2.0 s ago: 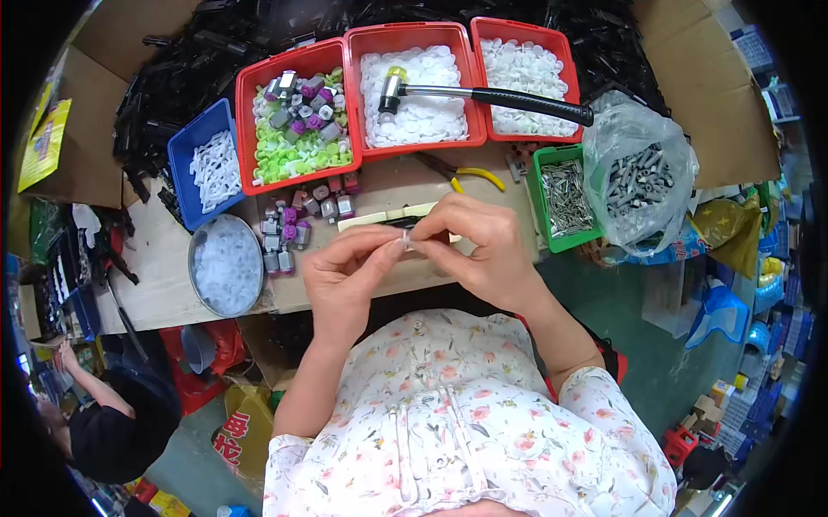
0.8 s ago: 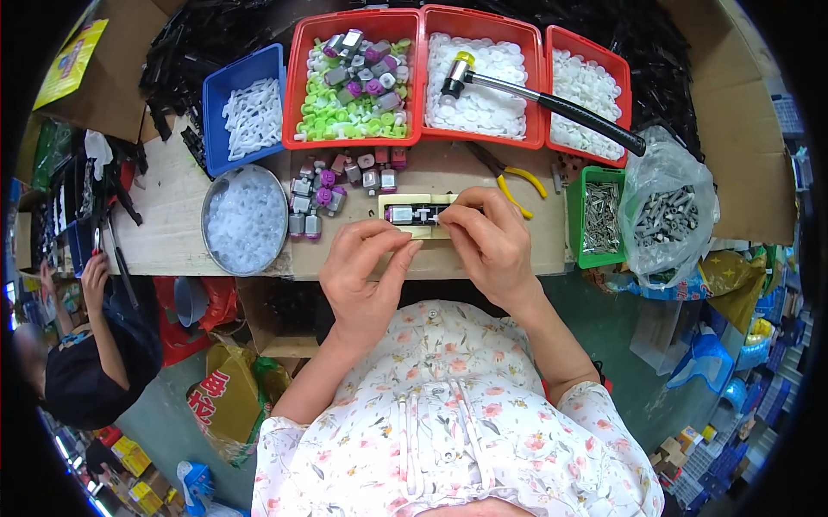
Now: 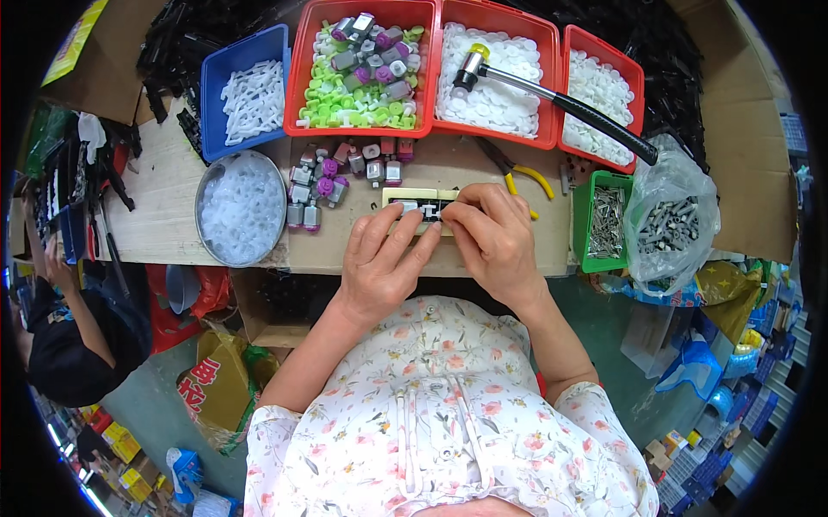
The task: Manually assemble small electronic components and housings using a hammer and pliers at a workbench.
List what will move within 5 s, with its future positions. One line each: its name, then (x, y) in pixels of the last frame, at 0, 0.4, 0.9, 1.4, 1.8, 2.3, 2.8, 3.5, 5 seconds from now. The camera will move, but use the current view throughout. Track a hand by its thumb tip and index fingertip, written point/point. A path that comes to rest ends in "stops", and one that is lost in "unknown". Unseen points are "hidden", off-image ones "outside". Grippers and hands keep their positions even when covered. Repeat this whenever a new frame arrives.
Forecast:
left hand: (415, 248)/(432, 227) (419, 242)/(431, 222) (422, 241)/(434, 222) (429, 238)/(436, 221) (422, 242)/(432, 221) (420, 244)/(435, 225) (419, 246)/(435, 227) (422, 245)/(434, 227) (558, 130)/(561, 128)
right hand: (453, 223)/(452, 214) (455, 221)/(454, 212) (456, 220)/(454, 207) (457, 218)/(453, 198) (455, 222)/(454, 207) (457, 224)/(458, 211) (456, 229)/(453, 214) (461, 235)/(448, 210) (598, 224)/(601, 220)

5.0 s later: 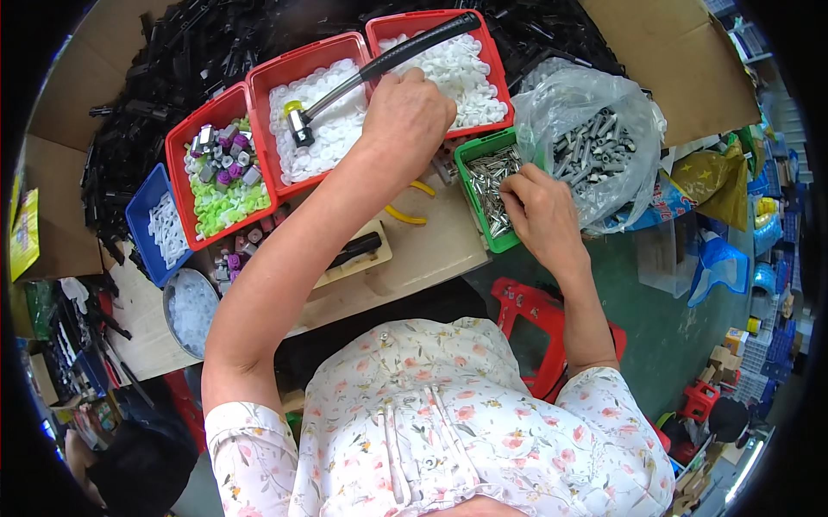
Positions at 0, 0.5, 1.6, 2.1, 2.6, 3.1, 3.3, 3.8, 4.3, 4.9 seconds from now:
small white plastic gear: hidden (434, 139) (359, 212) (366, 221) (352, 247) (334, 261) stops
thin metal axle pin: hidden (492, 173) (385, 219) (375, 224) (356, 249) (341, 263) (338, 263) (338, 258) (337, 259) hidden
left hand: (420, 123)/(424, 119) (422, 146)/(418, 137) (362, 232)/(356, 220) (368, 237)/(362, 228) (364, 263)/(352, 237) (361, 274)/(341, 246) (349, 279)/(324, 249) (348, 289)/(331, 272) (353, 281)/(343, 266) (348, 281)/(338, 267)
right hand: (509, 192)/(510, 186) (496, 178)/(501, 174) (397, 224)/(399, 218) (388, 231)/(391, 220) (379, 245)/(371, 234) (360, 262)/(351, 251) (356, 260)/(346, 252) (355, 254)/(348, 246) (354, 254)/(341, 243) (355, 273)/(340, 253)

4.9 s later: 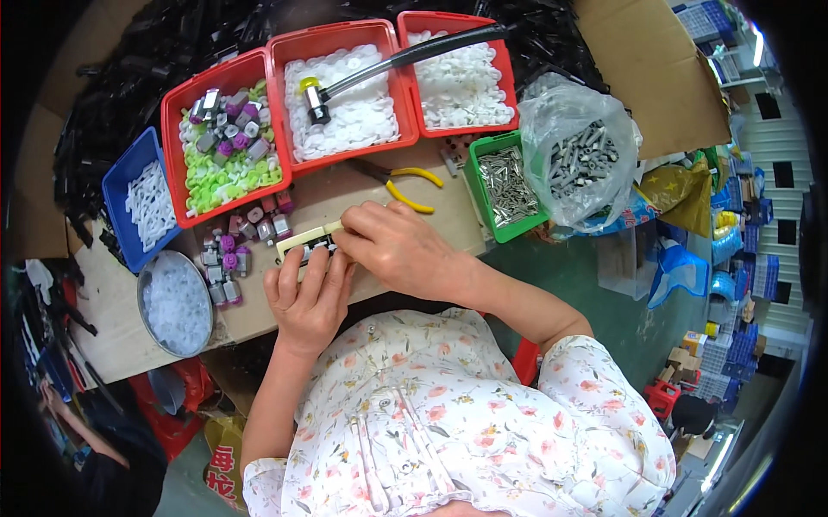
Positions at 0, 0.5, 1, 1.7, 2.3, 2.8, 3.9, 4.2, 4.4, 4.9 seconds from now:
white plastic link rod: hidden hidden hidden hidden hidden (126, 191) (177, 263) (199, 287) (195, 290) (261, 280)
gray slider bar: hidden hidden hidden hidden hidden hidden (467, 169) (317, 256) (284, 266) (294, 265)
left hand: (345, 268)/(339, 253) (342, 269)/(336, 253) (224, 238)/(211, 227) (160, 197)/(156, 187) (158, 206)/(160, 188) (130, 205)/(133, 192) (157, 299)/(153, 292) (185, 303)/(180, 295) (180, 306)/(174, 299) (245, 293)/(237, 281)
right hand: (357, 259)/(344, 237) (566, 177)/(554, 159) (565, 169)/(562, 154) (578, 147)/(584, 141) (573, 137)/(575, 133) (563, 145)/(564, 142) (469, 178)/(465, 160) (326, 260)/(312, 246) (293, 272)/(277, 261) (301, 280)/(290, 258)

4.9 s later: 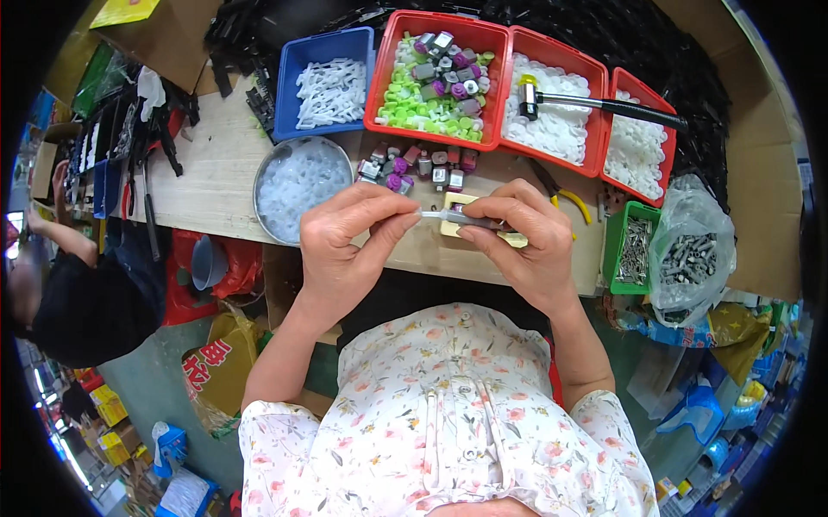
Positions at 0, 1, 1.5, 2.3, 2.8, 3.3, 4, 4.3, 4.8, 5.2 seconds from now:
black plastic housing cover: hidden hidden hidden hidden hidden hidden (603, 27) (581, 62) (521, 199) (510, 222)
white plastic link rod: (432, 215) (491, 216) (504, 219) (508, 221) (506, 220) (505, 220) (505, 220) (505, 220) (505, 220) hidden
gray slider bar: (468, 220) (515, 225) (526, 225) (535, 226) (532, 225) (531, 226) (531, 226) (531, 226) (531, 226) hidden
left hand: (406, 218)/(408, 203) (477, 201)/(481, 196) (488, 228)/(497, 206) (483, 237)/(494, 219) (487, 247)/(498, 228) (491, 241)/(505, 226) (483, 230)/(500, 217) (507, 190)/(506, 157) (485, 195)/(489, 182) (456, 188)/(455, 168)
right hand: (464, 235)/(469, 211) (509, 246)/(516, 213) (523, 249)/(532, 218) (546, 251)/(552, 227) (532, 247)/(538, 218) (552, 236)/(556, 216) (615, 36)/(615, 25) (576, 93)/(571, 68) (554, 205)/(569, 152) (522, 239)/(527, 209)

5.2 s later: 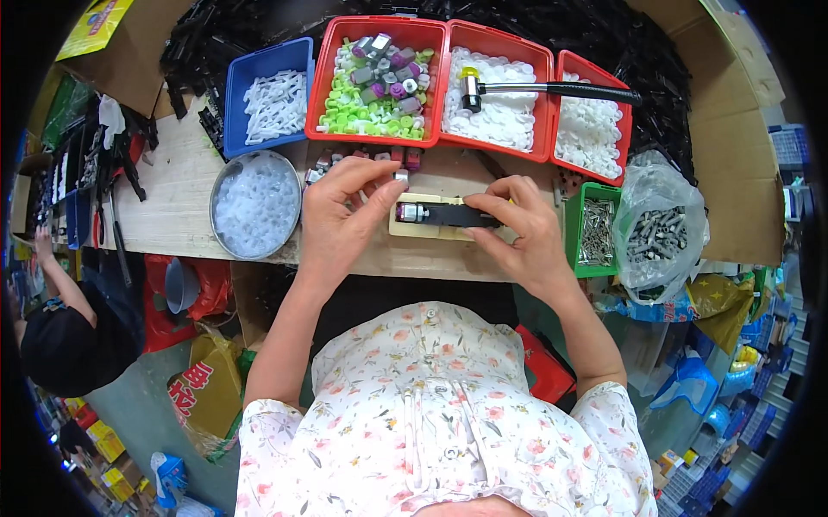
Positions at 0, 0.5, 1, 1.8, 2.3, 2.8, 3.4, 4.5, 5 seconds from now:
mallet with black handle and yellow face: (549, 87) (549, 87) (549, 87) (562, 132) (540, 253) (572, 245) (532, 254) (518, 233) (531, 233)
left hand: (399, 187)/(398, 167) (391, 194)/(389, 175) (432, 230)/(438, 211) (437, 228)/(446, 213) (439, 227)/(445, 212) unknown
right hand: (475, 232)/(476, 201) (451, 233)/(453, 201) (456, 231)/(452, 197) (561, 144)/(558, 125) (536, 258)/(535, 228) (559, 251)/(558, 217) (526, 259)/(521, 227) (497, 235)/(490, 198) (509, 231)/(503, 196)

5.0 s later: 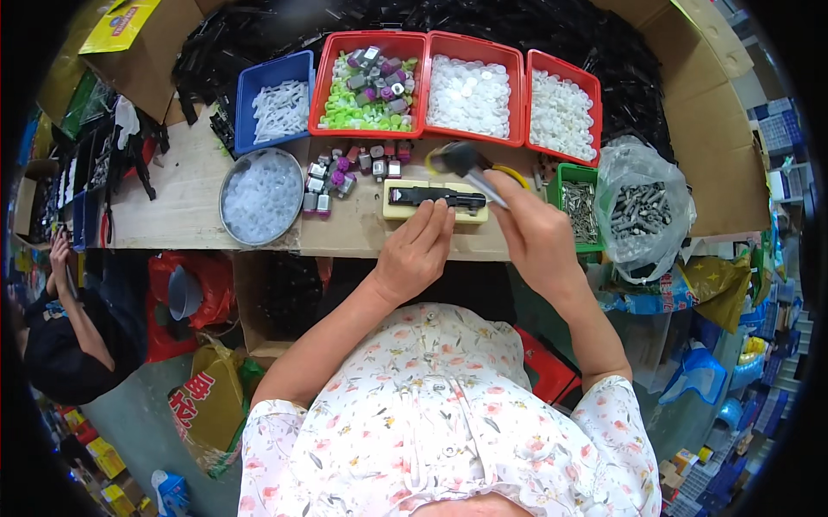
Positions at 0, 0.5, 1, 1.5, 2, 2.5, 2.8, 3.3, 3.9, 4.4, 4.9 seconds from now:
mallet with black handle and yellow face: (510, 207) (503, 217) (518, 244) (551, 224) (519, 108) (522, 99) stops
yellow-handled pliers: (492, 168) (492, 168) (492, 168) (492, 168) (492, 168) (490, 174) (489, 187) (504, 171) (539, 171) (496, 207) (491, 250)
black plastic housing cover: (437, 196) (437, 196) (437, 196) (437, 196) (437, 196) (459, 187) (402, 169) (472, 183) (453, 180) (433, 201) (428, 258)
black housing base with motor: (437, 200) (437, 200) (437, 200) (437, 200) (437, 200) (459, 190) (400, 172) (468, 183) (450, 181) (432, 204) (426, 259)
left hand: (443, 233)/(450, 212) (424, 218)/(424, 199) (423, 217)/(426, 201) (423, 216)/(424, 200) (426, 220)/(427, 206) (443, 199)/(445, 179) (395, 141)/(410, 138) (474, 184)/(479, 173) (461, 180)/(470, 165) (453, 202)/(453, 180) (444, 247)/(454, 246)
right hand: (492, 211)/(483, 178) (498, 219)/(492, 190) (512, 242)/(506, 210) (539, 217)/(537, 192) (513, 115)/(510, 105) (494, 195)/(498, 186) (494, 198)/(498, 188) (524, 192)/(518, 191) (529, 222)/(518, 211) (517, 240)/(498, 215) (504, 261)/(506, 255)

